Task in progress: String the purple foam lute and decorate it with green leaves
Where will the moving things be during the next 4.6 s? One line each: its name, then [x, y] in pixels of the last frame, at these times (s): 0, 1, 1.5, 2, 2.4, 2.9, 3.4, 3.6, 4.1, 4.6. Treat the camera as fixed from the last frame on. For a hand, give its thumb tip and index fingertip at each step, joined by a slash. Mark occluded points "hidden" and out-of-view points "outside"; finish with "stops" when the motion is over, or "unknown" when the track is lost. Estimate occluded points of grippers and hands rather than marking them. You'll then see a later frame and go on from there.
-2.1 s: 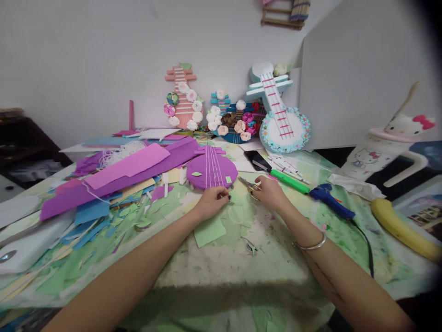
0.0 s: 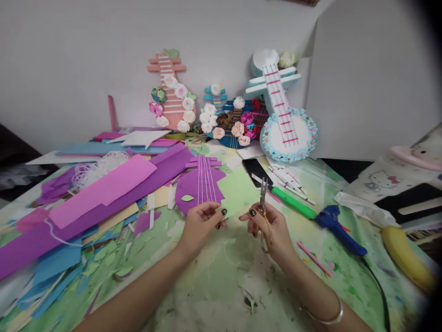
gold-handled scissors: [263, 210] [242, 231] [240, 230] [240, 229] [240, 228] [241, 226] [240, 229] stops
right hand: [248, 211]/[251, 210] [231, 235]/[236, 241] [231, 236]/[236, 242] [229, 235]/[239, 242] [228, 237]/[240, 243] [233, 233]/[241, 240] [232, 236]/[241, 243] [233, 234]/[241, 243] [229, 236]/[243, 243] [229, 240]/[241, 243]

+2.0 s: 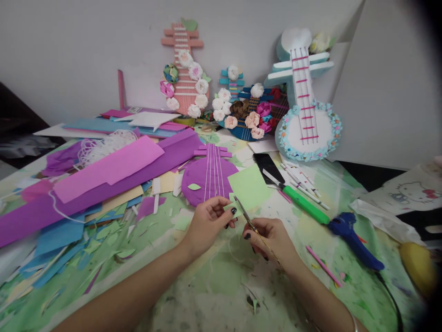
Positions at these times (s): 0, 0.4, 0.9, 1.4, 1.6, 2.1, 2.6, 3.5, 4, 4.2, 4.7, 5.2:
gold-handled scissors: [253, 228] [253, 227] [253, 223] [249, 225] [249, 224] [249, 225] [250, 226] [265, 204] [270, 204] stops
small green foam piece: [233, 208] [234, 208] [233, 211] [233, 211] [233, 211] [233, 211] [233, 212] [230, 214] [239, 226] [243, 224] [241, 222] [240, 220]
left hand: [238, 209]/[234, 211] [238, 209]/[234, 211] [235, 207]/[232, 210] [235, 209]/[231, 212] [235, 210]/[232, 212] [234, 211]/[231, 212] [234, 211]/[231, 213] [235, 213]/[232, 213] [243, 225]/[238, 219] [246, 234]/[241, 213] [239, 226]/[238, 226] [240, 227]/[236, 229]
right hand: [241, 233]/[249, 241] [238, 235]/[249, 241] [245, 231]/[250, 239] [244, 234]/[249, 242] [245, 232]/[250, 241] [240, 234]/[253, 242] [239, 238]/[250, 242] [263, 214]/[258, 208] [255, 226]/[247, 231] [257, 222]/[253, 226] [251, 222]/[250, 223] [248, 224]/[250, 225]

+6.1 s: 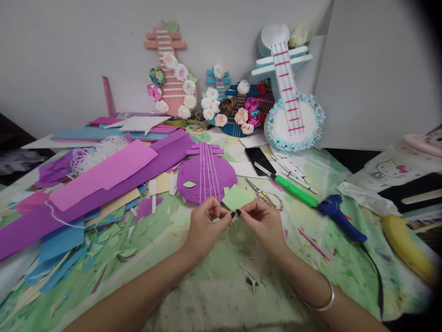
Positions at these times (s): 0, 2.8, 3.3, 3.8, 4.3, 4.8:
small green foam piece: [235, 212] [247, 206] [247, 204] [247, 203] [220, 225] [229, 211]
right hand: [239, 211]/[244, 215] [249, 202]/[250, 207] [249, 200]/[248, 207] [248, 200]/[251, 207] [221, 222]/[226, 230] [234, 211]/[234, 210]

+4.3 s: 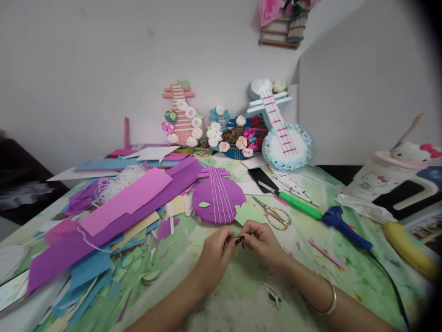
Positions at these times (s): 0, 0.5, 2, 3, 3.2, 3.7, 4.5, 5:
gold-handled scissors: [273, 213] [273, 213] [273, 213] [273, 213] [273, 213] [268, 207] [261, 212] [263, 217]
small green foam piece: [239, 238] [246, 224] [249, 228] [253, 234] [253, 233] [245, 231] [247, 234] [253, 237]
left hand: [235, 238]/[236, 246] [247, 223]/[238, 230] [252, 231]/[250, 224] [256, 237]/[255, 233] [255, 238]/[253, 233] [248, 224]/[239, 224] [252, 233]/[241, 223] [256, 232]/[253, 238]
right hand: [240, 235]/[244, 243] [250, 223]/[250, 223] [253, 228]/[252, 231] [259, 234]/[261, 240] [259, 235]/[262, 240] [273, 209]/[274, 215] [257, 225]/[260, 219] [256, 226]/[259, 221]

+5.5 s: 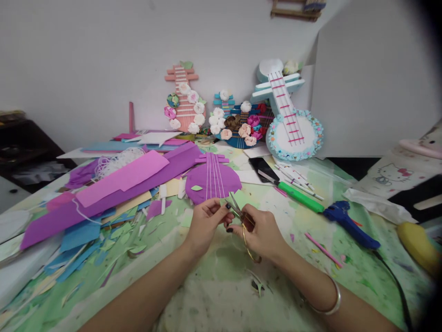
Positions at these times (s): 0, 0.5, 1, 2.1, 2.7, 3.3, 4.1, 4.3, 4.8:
small green foam piece: [231, 208] [233, 210] [233, 210] [229, 209] [224, 211] [220, 214] [230, 215] [229, 214] [229, 207]
left hand: [233, 205]/[229, 210] [236, 210]/[236, 211] [234, 209]/[235, 210] [232, 208]/[229, 217] [225, 213]/[220, 223] [224, 217]/[216, 226] [233, 219]/[234, 225] [228, 218]/[228, 226] [229, 210]/[227, 216]
right hand: [230, 226]/[246, 225] [231, 224]/[244, 225] [231, 223]/[245, 226] [230, 226]/[250, 228] [231, 233]/[249, 231] [232, 235]/[250, 233] [238, 219]/[250, 223] [233, 227]/[249, 228] [230, 228]/[247, 227]

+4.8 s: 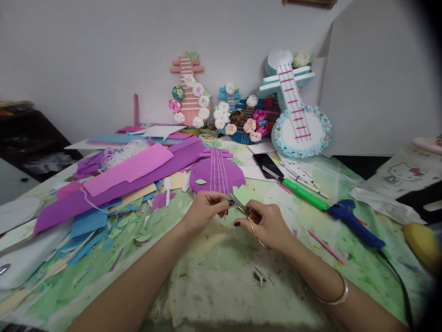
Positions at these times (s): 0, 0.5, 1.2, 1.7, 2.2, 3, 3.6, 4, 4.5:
gold-handled scissors: [247, 213] [248, 213] [248, 214] [248, 215] [248, 217] [247, 220] stops
small green foam piece: [233, 201] [232, 202] [230, 202] [227, 205] [225, 209] [223, 213] [221, 216] stops
left hand: [233, 203]/[231, 209] [234, 204]/[233, 208] [231, 205]/[231, 209] [228, 209]/[223, 216] [223, 212]/[222, 218] [220, 217]/[219, 222] [217, 220]/[216, 224] [216, 223]/[217, 227] [218, 223]/[207, 222]
right hand: [233, 221]/[251, 221] [234, 220]/[251, 221] [235, 221]/[251, 224] [235, 228]/[251, 225] [236, 229]/[253, 228] [236, 233]/[252, 230] [234, 235]/[252, 231] stops

